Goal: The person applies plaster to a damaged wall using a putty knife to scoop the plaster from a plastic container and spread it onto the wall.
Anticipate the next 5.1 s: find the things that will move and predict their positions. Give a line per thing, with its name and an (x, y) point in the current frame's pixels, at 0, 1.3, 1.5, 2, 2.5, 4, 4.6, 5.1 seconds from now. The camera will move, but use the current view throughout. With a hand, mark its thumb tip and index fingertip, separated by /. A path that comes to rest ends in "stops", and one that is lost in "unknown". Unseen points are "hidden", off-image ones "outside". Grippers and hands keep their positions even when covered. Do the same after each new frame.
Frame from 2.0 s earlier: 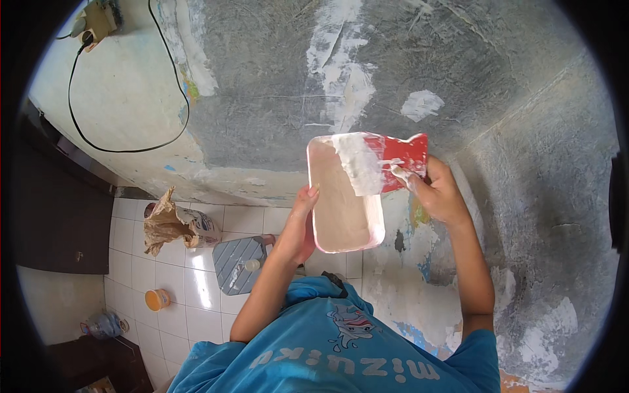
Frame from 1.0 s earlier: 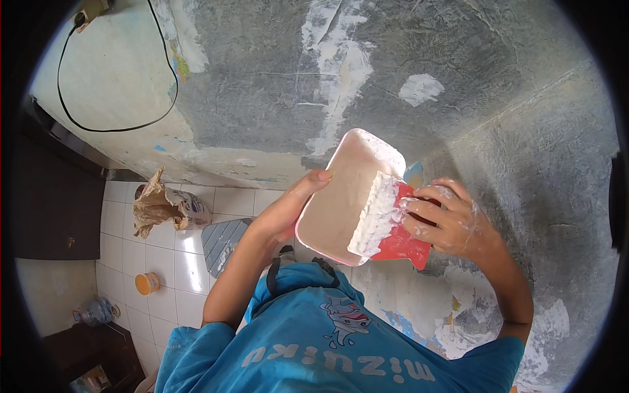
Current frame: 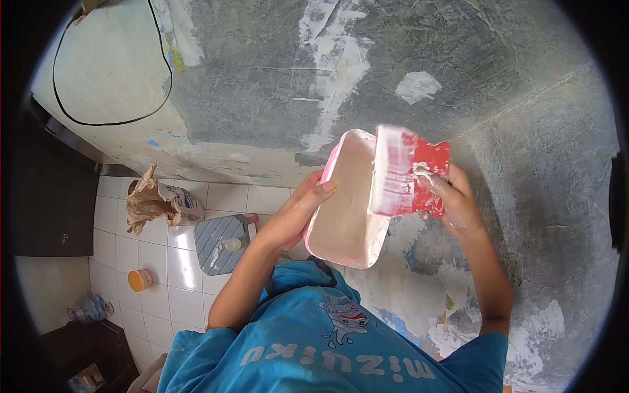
pink plastic plaster container: (349, 199) (315, 172) (298, 172) (285, 174) (281, 171) (267, 172) (263, 172) (269, 171)
red putty knife: (409, 175) hidden outside outside outside outside outside (393, 0)
left hand: (332, 179)/(339, 174) (280, 164)/(301, 159) (260, 167)/(281, 159) (250, 172)/(268, 161) (246, 170)/(265, 157) (233, 173)/(254, 161) (229, 174)/(246, 162) (235, 171)/(255, 159)

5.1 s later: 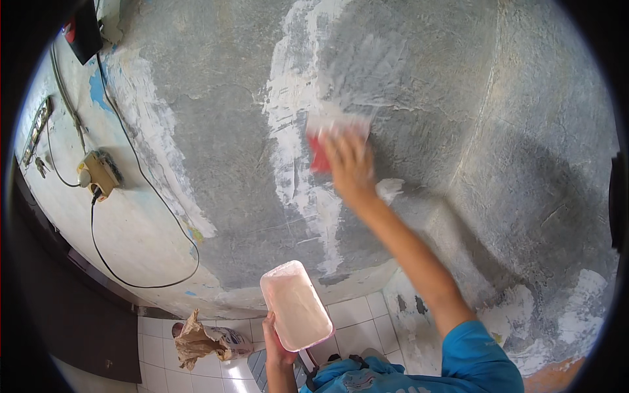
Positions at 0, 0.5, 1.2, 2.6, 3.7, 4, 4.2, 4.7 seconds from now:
pink plastic plaster container: (296, 306) (291, 311) (291, 308) (278, 314) (282, 310) (284, 314) (283, 313) (286, 307)
red putty knife: (330, 139) (318, 154) (350, 157) (291, 173) (300, 90) (288, 177) (302, 85) (312, 210)
left hand: (270, 312)/(283, 299) (265, 319)/(277, 306) (267, 316)/(276, 302) (253, 324)/(265, 310) (257, 319)/(269, 306) (259, 324)/(270, 310) (259, 323)/(270, 310) (261, 317)/(273, 302)
right hand: (337, 159)/(324, 136) (325, 173)/(312, 153) (356, 175)/(346, 154) (301, 188)/(282, 171) (308, 118)/(295, 88) (301, 191)/(286, 171) (306, 117)/(294, 94) (329, 203)/(320, 193)

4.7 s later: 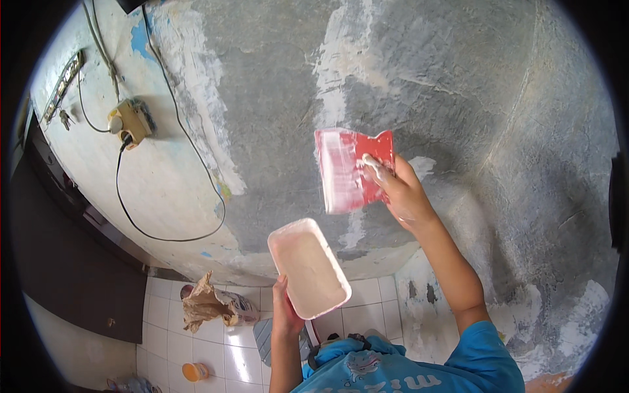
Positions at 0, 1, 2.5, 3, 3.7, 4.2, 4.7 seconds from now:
pink plastic plaster container: (309, 269) (354, 280) (340, 284) (342, 287) (347, 287) (345, 283) (352, 287)
red putty knife: (352, 169) (404, 228) (369, 268) (362, 270) (355, 275) (344, 274) (366, 276)
left hand: (282, 276)/(295, 262) (326, 281)/(330, 269) (336, 293)/(314, 279) (338, 294)/(318, 283) (331, 295)/(324, 279) (331, 289)/(330, 275) (325, 276)/(345, 275)
right hand: (370, 163)/(360, 154) (421, 231)/(412, 213) (379, 271)/(382, 260) (372, 275)/(373, 265) (366, 280)/(366, 272) (357, 279)/(355, 270) (401, 272)/(381, 268)

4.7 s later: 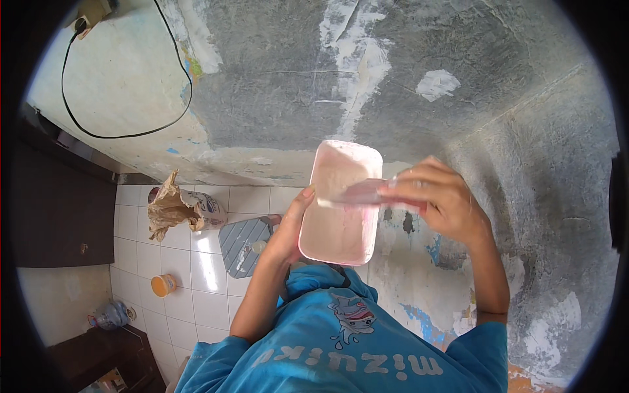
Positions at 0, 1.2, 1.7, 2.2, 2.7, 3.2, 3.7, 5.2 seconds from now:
pink plastic plaster container: (341, 203) (355, 219) (328, 203) (289, 203) (271, 238) (263, 260) (248, 260) (244, 251)
red putty knife: (366, 195) (433, 186) (392, 145) outside outside outside outside outside
left hand: (309, 185)/(332, 185) (332, 195)/(349, 198) (298, 188)/(317, 188) (256, 201)/(276, 190) (237, 243)/(252, 226) (226, 264)/(242, 248) (212, 261)/(230, 246) (209, 256)/(226, 241)
right hand: (410, 200)/(388, 189) (444, 210)/(437, 196) (413, 152)/(402, 135) outside outside outside outside outside

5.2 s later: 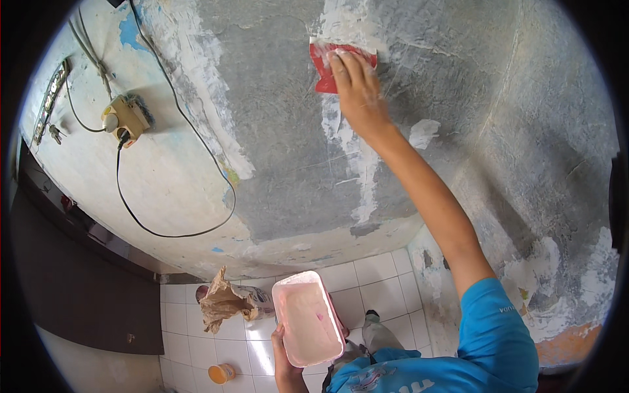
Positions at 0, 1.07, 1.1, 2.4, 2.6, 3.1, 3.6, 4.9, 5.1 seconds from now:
pink plastic plaster container: (308, 319) (314, 323) (315, 322) (321, 299) (326, 289) (345, 271) (344, 269) (321, 263) (313, 262)
red putty knife: (336, 63) (349, 115) (349, 130) (358, 17) (344, 69) (345, 76) (341, 89) (347, 32) (338, 140)
left hand: (278, 327)/(290, 315) (284, 328)/(296, 316) (284, 327)/(296, 315) (292, 306)/(305, 293) (298, 297)/(310, 283) (317, 284)/(328, 269) (316, 280)/(328, 264) (295, 270)/(308, 258) (287, 272)/(299, 258)
right hand: (342, 89)/(332, 65) (351, 134)/(344, 114) (349, 144)/(342, 126) (367, 40)/(356, 11) (346, 90)/(336, 67) (350, 93)/(338, 71) (348, 109)/(336, 90) (348, 62)/(339, 35) (341, 157)/(328, 140)

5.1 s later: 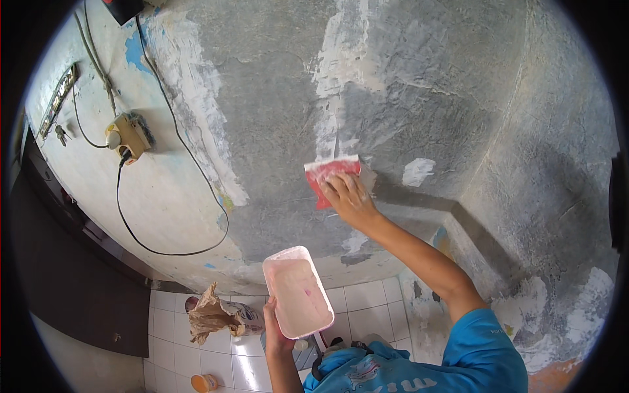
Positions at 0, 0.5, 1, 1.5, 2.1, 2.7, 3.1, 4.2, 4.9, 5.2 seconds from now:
pink plastic plaster container: (298, 292) (293, 292) (288, 288) (319, 282) (329, 279) (331, 279) (330, 276) (335, 275) (340, 275) (344, 280)
red putty knife: (330, 177) (329, 185) (332, 199) (354, 257) (343, 279) (337, 274) (335, 275) (347, 255) (369, 243) (355, 275)
left hand: (271, 299)/(285, 286) (264, 299)/(278, 286) (260, 293)/(272, 279) (296, 285)/(302, 274) (315, 290)/(310, 275) (323, 292)/(311, 276) (320, 290)/(311, 275) (317, 286)/(312, 273) (325, 285)/(314, 274) (316, 283)/(321, 275)
right hand: (332, 193)/(320, 176) (331, 196)/(319, 181) (336, 211)/(326, 197) (365, 247)/(360, 236) (354, 282)/(350, 261) (347, 281)/(347, 270) (350, 280)/(349, 271) (361, 255)/(362, 249) (381, 244)/(382, 235) (383, 272)/(366, 270)

